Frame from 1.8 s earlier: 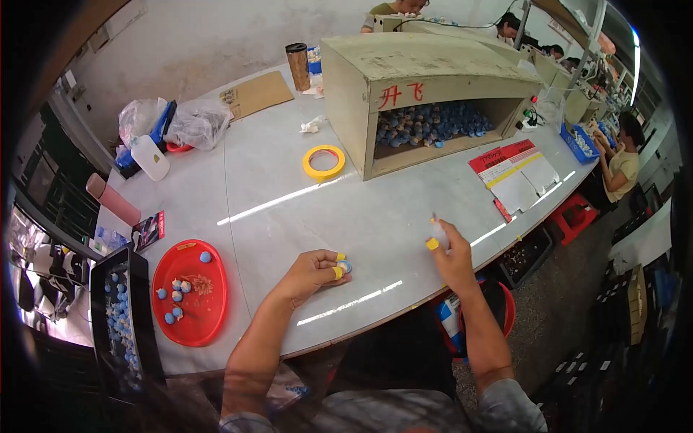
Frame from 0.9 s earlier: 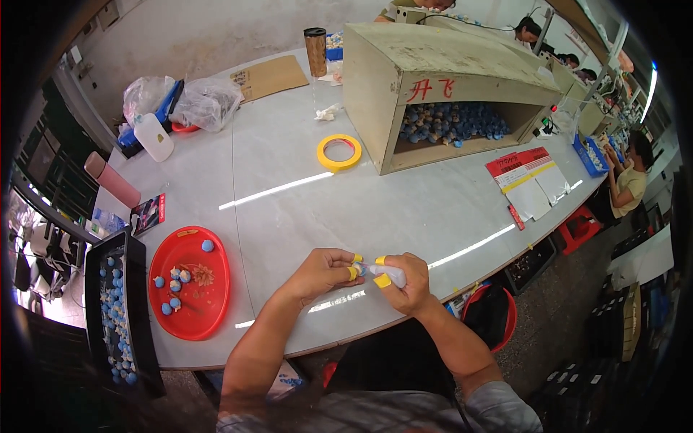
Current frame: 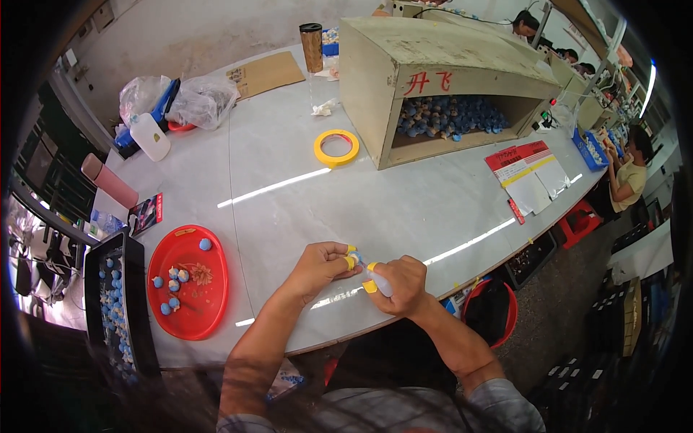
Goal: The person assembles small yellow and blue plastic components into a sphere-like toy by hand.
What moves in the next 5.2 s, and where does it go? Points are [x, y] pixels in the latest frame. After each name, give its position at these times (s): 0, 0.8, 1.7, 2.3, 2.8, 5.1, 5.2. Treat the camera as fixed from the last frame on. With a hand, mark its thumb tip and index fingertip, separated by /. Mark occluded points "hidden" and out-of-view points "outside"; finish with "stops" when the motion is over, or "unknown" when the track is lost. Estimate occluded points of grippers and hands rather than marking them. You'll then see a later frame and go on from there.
small white glue bottle: [379, 281] [380, 278] [393, 275] [385, 276] [429, 251] [523, 217] [523, 217]
round blue and cream toy: [353, 260] [355, 262] [355, 261] [352, 259] [352, 254] [332, 223] [330, 223]
left hand: [353, 258]/[357, 252] [355, 262]/[358, 255] [351, 259]/[357, 256] [350, 257]/[355, 253] [347, 253]/[353, 250] [328, 225]/[327, 217] [326, 224]/[326, 218]
right hand: [371, 280]/[377, 268] [372, 277]/[380, 267] [381, 274]/[388, 265] [374, 275]/[381, 263] [418, 257]/[431, 239] [348, 224]/[345, 212] [348, 223]/[343, 209]

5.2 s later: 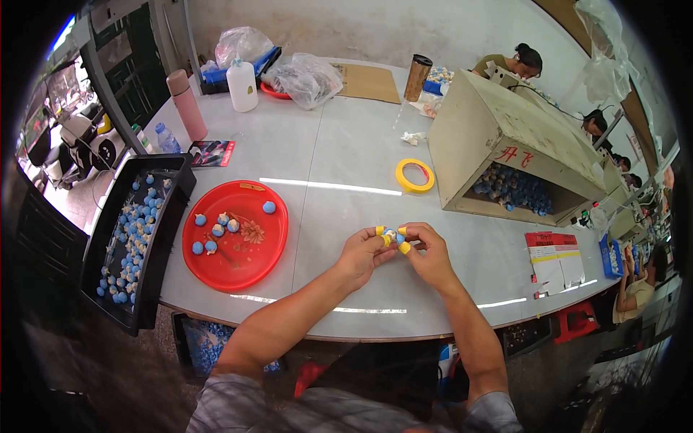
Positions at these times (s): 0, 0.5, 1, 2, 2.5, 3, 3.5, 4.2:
round blue and cream toy: [390, 236] [396, 236] [401, 243] [402, 248] [403, 248] [403, 250] [405, 248] [386, 249]
left hand: [387, 235]/[387, 230] [387, 238]/[390, 232] [390, 241]/[395, 238] [396, 247]/[397, 237] [397, 248]/[398, 239] [398, 249]/[399, 241] [397, 248]/[400, 242] [385, 241]/[391, 244]
right hand: [406, 242]/[406, 228] [404, 240]/[406, 228] [412, 245]/[411, 234] [412, 252]/[411, 241] [412, 253]/[411, 241] [415, 252]/[413, 241] [414, 250]/[414, 239] [394, 244]/[394, 249]

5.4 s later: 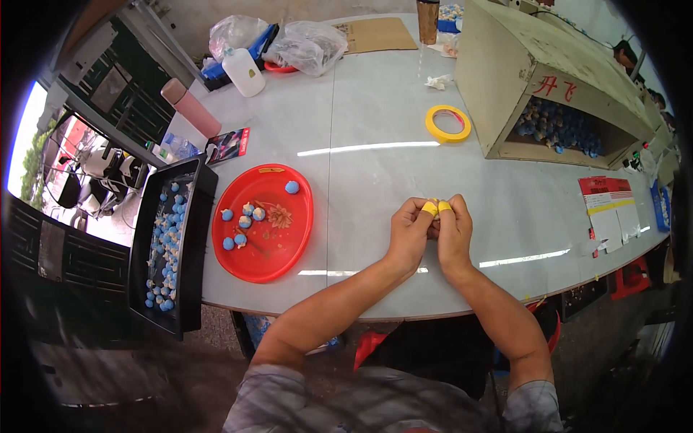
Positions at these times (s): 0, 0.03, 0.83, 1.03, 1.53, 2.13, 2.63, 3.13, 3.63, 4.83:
right hand: [444, 206]/[447, 217] [443, 206]/[447, 218] [444, 208]/[447, 219] [445, 208]/[447, 219] [445, 208]/[448, 219] [441, 203]/[443, 215] [446, 202]/[444, 197] [446, 217]/[443, 211] [446, 225]/[442, 220] [444, 219]/[441, 214]

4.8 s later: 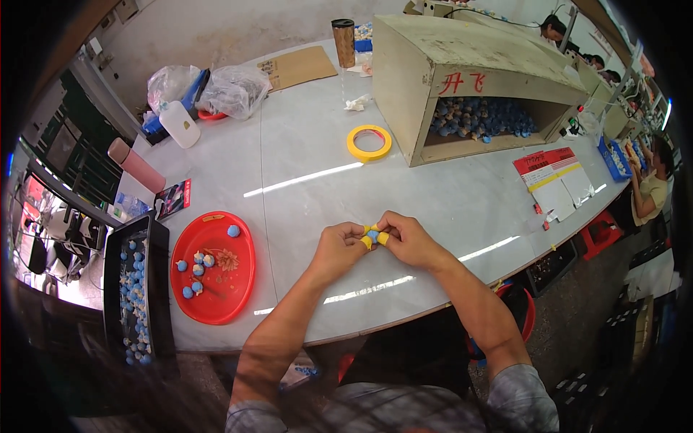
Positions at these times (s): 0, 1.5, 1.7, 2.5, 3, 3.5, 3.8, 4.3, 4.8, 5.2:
round blue and cream toy: [372, 235] [373, 235] [372, 232] [374, 239] [372, 232] [371, 228] [365, 230] [266, 226] [234, 236] [209, 245]
left hand: [369, 241]/[371, 232] [372, 240]/[372, 233] [368, 238]/[368, 229] [370, 243]/[371, 237] [366, 229]/[371, 226] [367, 225]/[368, 223] [373, 235]/[369, 221] [271, 227]/[268, 219] [258, 251]/[239, 229] [352, 244]/[344, 221]
right hand: [382, 234]/[378, 230] [388, 240]/[382, 232] [386, 237]/[381, 230] [386, 240]/[382, 234] [381, 231]/[379, 228] [381, 229]/[379, 223] [377, 231]/[375, 223] [391, 213]/[387, 203] [444, 140]/[447, 135] [429, 167]/[427, 162]

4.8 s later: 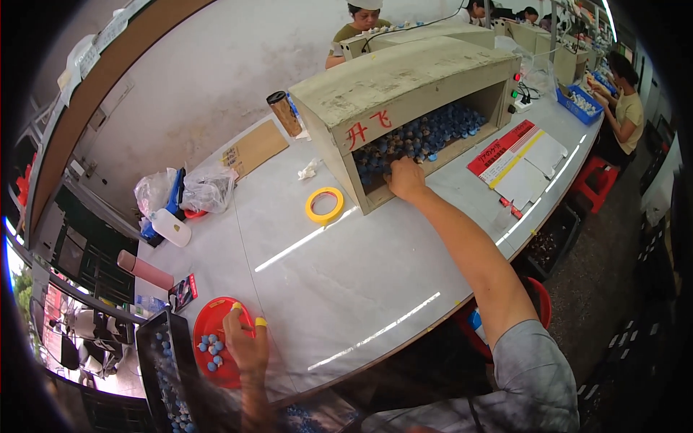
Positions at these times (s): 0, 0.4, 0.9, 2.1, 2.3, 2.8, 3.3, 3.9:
small white glue bottle: [505, 213] [505, 213] [505, 213] [366, 296] [369, 301] [366, 307] [365, 313] [368, 316]
round blue and cream toy: [231, 316] [215, 326] stops
round blue and cream toy: hidden [378, 208] [357, 286] [353, 297] [356, 296] [359, 301] [355, 297] [354, 297]
left hand: [257, 322]/[237, 308] [329, 299]/[319, 281] [362, 291]/[358, 276] [348, 296]/[355, 287] [353, 295]/[359, 287] [356, 299]/[364, 292] [350, 297]/[357, 290] [350, 296]/[356, 290]
right hand: [395, 174]/[397, 168] [382, 208]/[381, 203] [386, 282]/[386, 264] [376, 297]/[377, 278] [378, 298]/[379, 285] [374, 303]/[375, 292] [369, 309]/[370, 299] [370, 313]/[371, 303]

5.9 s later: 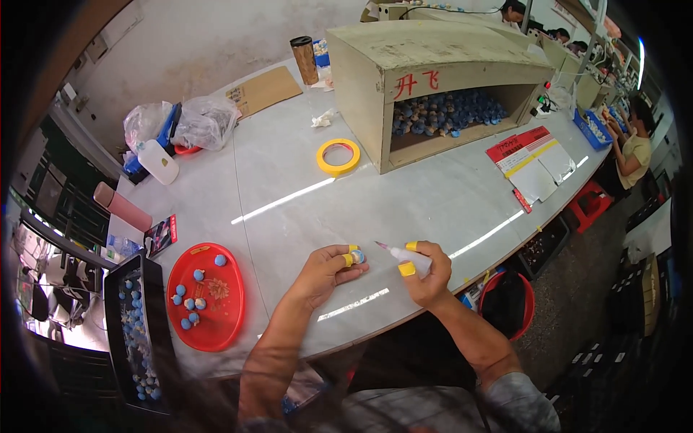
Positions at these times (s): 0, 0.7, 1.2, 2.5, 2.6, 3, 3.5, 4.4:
small white glue bottle: [412, 259] [534, 209] [521, 212] stops
round blue and cream toy: [357, 257] [351, 252] [347, 254] [350, 242] [350, 242] [352, 242] [359, 240] [358, 241]
left hand: [352, 256]/[359, 250] [349, 254]/[351, 245] [346, 258]/[348, 247] [352, 245]/[351, 237] stops
right hand: [403, 261]/[413, 249] [519, 212]/[530, 207] [470, 166]/[470, 155] [364, 235]/[357, 231] [367, 236]/[358, 231] [360, 241]/[358, 229] [364, 237]/[362, 227] [367, 242]/[363, 232]

